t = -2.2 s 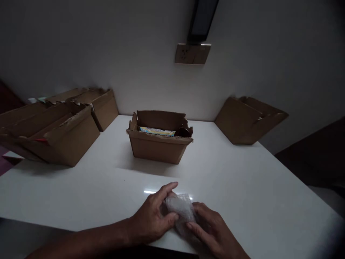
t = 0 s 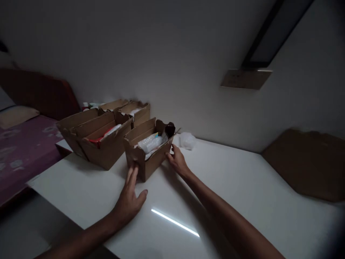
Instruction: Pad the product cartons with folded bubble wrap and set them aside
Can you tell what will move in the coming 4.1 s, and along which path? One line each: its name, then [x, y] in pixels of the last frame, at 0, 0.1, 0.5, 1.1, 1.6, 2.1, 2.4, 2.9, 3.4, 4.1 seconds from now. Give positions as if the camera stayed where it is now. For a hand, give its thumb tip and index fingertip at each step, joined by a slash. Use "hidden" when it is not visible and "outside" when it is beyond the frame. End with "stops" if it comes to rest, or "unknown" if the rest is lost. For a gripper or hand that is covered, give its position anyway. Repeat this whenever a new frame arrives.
cardboard carton with blue snack packet: [150, 149] [149, 142] [149, 127] stops
cardboard carton with white product box: [307, 164] [307, 164] [307, 164] [307, 164] [320, 165] [290, 191] [251, 242] [211, 225] [196, 176] [187, 172]
bubble wrap sheet: [187, 140] [187, 140] [187, 140] [187, 140] [187, 140] [187, 140] [187, 140] [187, 140] [187, 140] [275, 213]
left hand: [142, 188]/[137, 165] [146, 177]/[140, 156] [156, 155]/[149, 143] [155, 148]/[149, 141] [155, 153]/[154, 151] [155, 154]/[156, 152] [158, 203]/[163, 185] [178, 229]/[176, 197] [168, 190]/[162, 175] [166, 190]/[159, 178]
right hand: [166, 154]/[168, 144] [159, 155]/[161, 143] [153, 151]/[155, 143] [178, 148]/[177, 147] [314, 150]/[330, 149] [325, 202]/[315, 200] outside outside/[241, 239] [206, 153]/[203, 151] [300, 202]/[283, 195]

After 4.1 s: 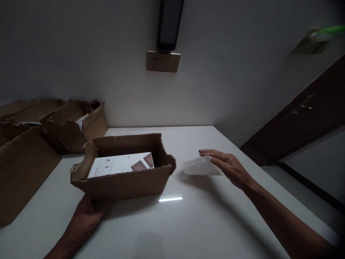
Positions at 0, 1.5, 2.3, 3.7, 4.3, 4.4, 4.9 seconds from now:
cardboard carton with white product box: [124, 170] [134, 155] [134, 155] [134, 155] [134, 155] [136, 151] [129, 245]
bubble wrap sheet: [201, 167] [182, 200] [184, 208] [168, 238] [193, 246] [199, 245] [191, 199]
left hand: [110, 198]/[104, 186] [125, 230]/[136, 210] [172, 239]/[173, 208] [161, 248]/[156, 204] [126, 150]/[131, 134] [124, 144]/[129, 141] [111, 252]/[125, 255]
right hand: [206, 156]/[199, 155] [197, 258]/[186, 233] outside/[187, 250] [185, 253]/[175, 239] [197, 248]/[189, 239] [203, 247]/[195, 236] [202, 209]/[189, 176]

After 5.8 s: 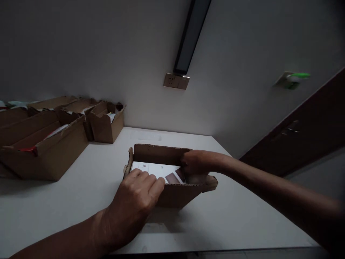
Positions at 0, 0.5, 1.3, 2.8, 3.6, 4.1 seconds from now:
cardboard carton with white product box: [167, 177] [169, 175] [151, 167] [87, 140] stops
bubble wrap sheet: [196, 177] [98, 120] [98, 120] [98, 120] [98, 120] [101, 118]
left hand: [155, 186]/[159, 193] [144, 186]/[156, 178] [120, 189]/[118, 172] [87, 182]/[75, 167] [88, 203]/[95, 191] [91, 203]/[96, 191]
right hand: [189, 172]/[192, 174] [197, 163]/[196, 167] [170, 176]/[172, 176] [103, 193]/[104, 179] [109, 125]/[108, 126] [99, 115]/[101, 116]

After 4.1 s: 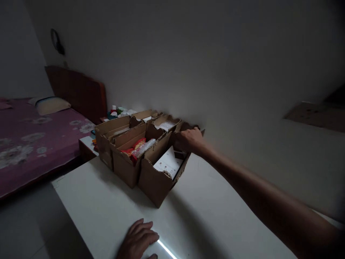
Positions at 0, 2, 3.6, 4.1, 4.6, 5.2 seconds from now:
bubble wrap sheet: [144, 147] [220, 159] hidden hidden hidden hidden
bubble wrap sheet: [165, 126] [173, 126] hidden hidden hidden hidden
bubble wrap sheet: [147, 119] [147, 119] [144, 117] [181, 98] [237, 173] [293, 203]
bubble wrap sheet: [121, 132] hidden hidden [128, 129] [187, 115] [236, 195]
left hand: [149, 249]/[158, 236] [177, 127]/[174, 124] unknown
right hand: [179, 140]/[180, 141] [231, 157]/[230, 150] [143, 119]/[142, 116] [185, 108]/[184, 106] [236, 177]/[235, 176] [250, 239]/[245, 225]

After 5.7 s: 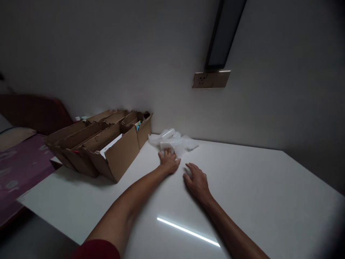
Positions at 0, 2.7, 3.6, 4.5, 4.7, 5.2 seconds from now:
cardboard carton with white product box: [112, 153] [165, 175] [173, 168] stops
bubble wrap sheet: [171, 146] [245, 188] [280, 250] [280, 250] [230, 252] outside
left hand: [181, 160]/[175, 155] [140, 195]/[140, 181] [152, 181]/[150, 170] [165, 248]/[173, 231] outside outside
right hand: [187, 174]/[185, 164] [258, 183]/[261, 185] [198, 199]/[195, 183] outside outside/[245, 247] outside

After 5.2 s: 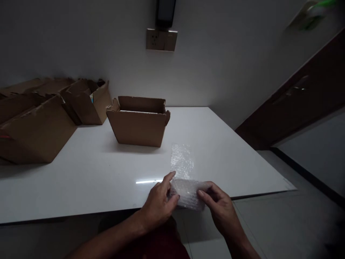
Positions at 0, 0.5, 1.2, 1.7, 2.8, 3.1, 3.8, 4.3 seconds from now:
cardboard carton with white product box: [139, 122] [139, 122] [139, 122] [139, 122] [146, 142] [140, 151] [148, 142] [147, 141]
bubble wrap sheet: [186, 183] [182, 175] [182, 183] [184, 179] [169, 143] [163, 128] [156, 121] [142, 123]
left hand: [176, 194]/[175, 171] [173, 191]/[172, 167] [167, 192]/[175, 180] [167, 183]/[166, 168] [122, 144]/[131, 146] [117, 160]/[129, 157] [118, 143]/[120, 147] [121, 144]/[123, 147]
right hand: [197, 187]/[198, 191] [194, 198]/[187, 194] [189, 195]/[183, 188] [192, 191]/[188, 182] unknown

